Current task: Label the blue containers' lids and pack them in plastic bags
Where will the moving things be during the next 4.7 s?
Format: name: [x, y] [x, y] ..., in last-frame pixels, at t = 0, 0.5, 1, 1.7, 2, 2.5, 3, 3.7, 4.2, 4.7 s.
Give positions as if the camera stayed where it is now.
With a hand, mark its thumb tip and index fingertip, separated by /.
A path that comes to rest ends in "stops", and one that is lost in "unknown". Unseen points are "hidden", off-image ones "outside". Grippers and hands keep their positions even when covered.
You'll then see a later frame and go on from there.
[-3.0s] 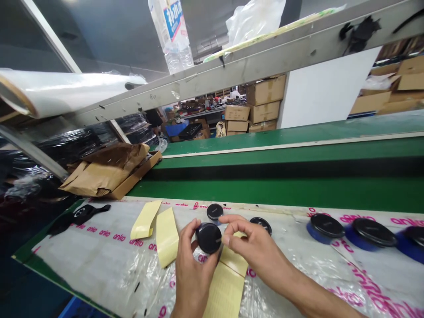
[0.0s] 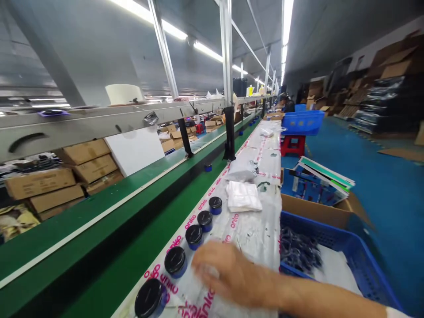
small clear plastic bag: hidden [243, 194] [251, 189] [250, 190] [251, 192] [250, 204] [246, 213] [215, 188] [215, 189] [221, 192]
right hand: [197, 272]/[191, 269] [247, 203]/[243, 206] [247, 189]/[243, 194] [251, 187]/[245, 194] [248, 199]/[244, 200] [246, 206]/[247, 210] [245, 210]/[247, 212] [221, 195]/[220, 196] [225, 200]/[226, 203] [226, 206]/[227, 207]

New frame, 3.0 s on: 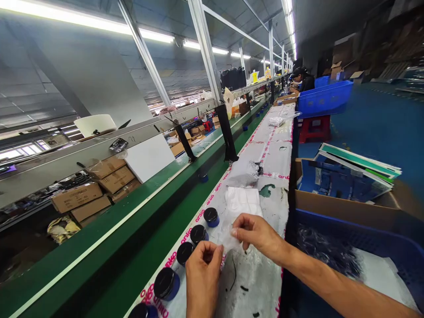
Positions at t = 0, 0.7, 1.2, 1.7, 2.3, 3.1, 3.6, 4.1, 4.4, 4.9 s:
blue container with black lid: [211, 216] [211, 216] [211, 216] [213, 214] [207, 198] [213, 197] [217, 198] stops
small clear plastic bag: [226, 240] [206, 202] [206, 204] [212, 206] [207, 195] [213, 195] [217, 196] stops
left hand: [222, 242]/[220, 254] [199, 212]/[202, 213] [200, 221]/[203, 221] [202, 219]/[205, 221] [206, 203]/[204, 208] [202, 194]/[202, 195] [217, 202]/[216, 198] [213, 192]/[209, 193] [229, 210]/[229, 210] [239, 218]/[239, 218]
right hand: [230, 232]/[236, 232] [217, 205]/[216, 207] [221, 212]/[223, 215] [223, 218]/[224, 219] [212, 198]/[215, 199] [215, 180]/[211, 177] [229, 209]/[232, 202] [239, 209]/[238, 210] [240, 202]/[241, 206] [241, 202]/[244, 205]

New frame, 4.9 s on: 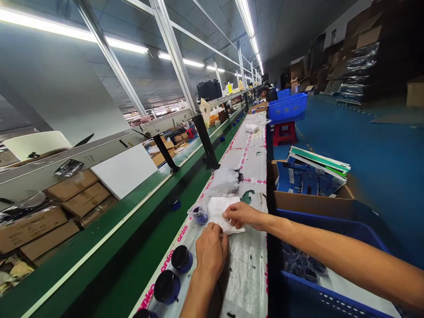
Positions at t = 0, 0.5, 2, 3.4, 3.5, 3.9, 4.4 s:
blue container with black lid: [182, 259] [182, 259] [182, 259] [190, 258] [190, 257] [188, 253] [185, 242]
small clear plastic bag: [223, 221] [220, 221] [158, 255] [182, 246] [182, 247] [183, 250] [179, 244]
left hand: [222, 234]/[222, 233] [216, 225]/[218, 215] [163, 247]/[160, 254] [178, 268]/[184, 268] [178, 266]/[184, 268] [185, 262]/[183, 267] [174, 244]/[176, 249]
right hand: [223, 216]/[226, 219] [223, 219]/[228, 218] [178, 233]/[182, 234] [207, 257]/[207, 261] [206, 258]/[206, 262] [203, 260]/[202, 260] [188, 225]/[187, 225]

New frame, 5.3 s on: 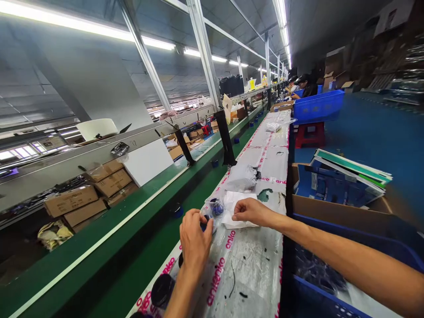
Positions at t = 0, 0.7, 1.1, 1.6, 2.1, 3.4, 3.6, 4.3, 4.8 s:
blue container with black lid: [182, 261] [182, 261] [182, 261] [186, 266] [189, 264] [182, 240] [184, 239] [192, 239] [192, 235]
small clear plastic bag: [233, 215] [186, 216] [186, 247] [190, 250] [192, 251] [186, 232] [187, 232] [195, 237] [193, 232]
left hand: [211, 220]/[208, 224] [173, 231]/[175, 234] [171, 269]/[177, 269] [173, 272]/[179, 270] [175, 271]/[182, 276] [184, 243]/[180, 252] [187, 242]/[180, 232] [186, 235]/[186, 235] [180, 240]/[183, 234]
right hand: [233, 217]/[236, 217] [190, 220]/[192, 221] [195, 250]/[198, 250] [199, 255]/[202, 256] [204, 258]/[209, 262] [194, 245]/[195, 243] [193, 239]/[193, 237] [190, 222]/[189, 222] [202, 218]/[197, 218]

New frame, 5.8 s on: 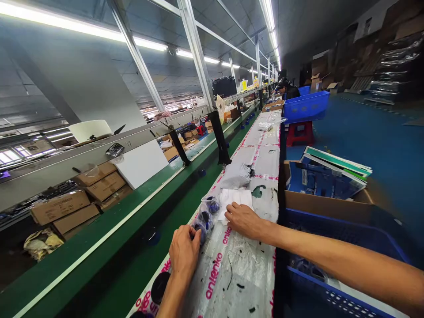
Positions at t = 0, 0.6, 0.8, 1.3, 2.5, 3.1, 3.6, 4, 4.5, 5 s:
blue container with black lid: [161, 288] [161, 288] [161, 288] [161, 288] [161, 288] [161, 303] [164, 298] [159, 289] [164, 268] [182, 257]
small clear plastic bag: hidden [231, 222] [234, 217] [233, 203] [140, 261] [161, 281] [164, 284] [159, 279] [166, 265] [183, 249]
left hand: [197, 229]/[195, 238] [223, 226]/[223, 221] [230, 222]/[231, 216] [228, 223]/[230, 216] [127, 280]/[127, 276] [142, 313]/[149, 311] outside [149, 308]/[158, 307] [146, 270]/[152, 276] [191, 269]/[191, 257]
right hand: [230, 222]/[230, 220] [230, 216]/[231, 216] [232, 211]/[232, 215] [233, 199]/[234, 199] [151, 253]/[151, 255] [179, 286]/[176, 288] [181, 291]/[182, 290] [172, 292]/[172, 291] [172, 240]/[170, 240] [201, 219]/[196, 220]

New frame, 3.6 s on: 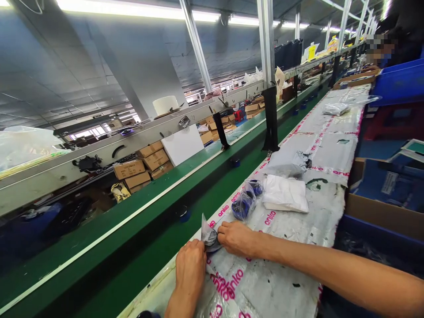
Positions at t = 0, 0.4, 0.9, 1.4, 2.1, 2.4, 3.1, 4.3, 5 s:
blue container with black lid: [211, 241] [208, 234] [214, 221] [227, 217] [234, 219] [230, 216] hidden [230, 226] [230, 226]
small clear plastic bag: [209, 233] [206, 229] [214, 220] [228, 212] [233, 212] [231, 212] hidden [229, 223] [229, 223]
small clear plastic bag: hidden hidden hidden hidden hidden [276, 193] [283, 187] [180, 236] [185, 240]
left hand: [199, 253]/[204, 255] [199, 244]/[205, 246] [199, 218]/[202, 224] [234, 229]/[233, 221] [236, 222]/[238, 225] [234, 226]/[232, 220] [251, 211]/[248, 213] [170, 245]/[173, 245] [173, 245]/[176, 247]
right hand: [223, 242]/[223, 243] [217, 240]/[217, 240] [219, 202]/[217, 203] [249, 191]/[243, 191] [278, 200]/[276, 201] [280, 197]/[278, 199] [284, 186]/[284, 188] [193, 232]/[190, 233] [194, 233]/[194, 235]

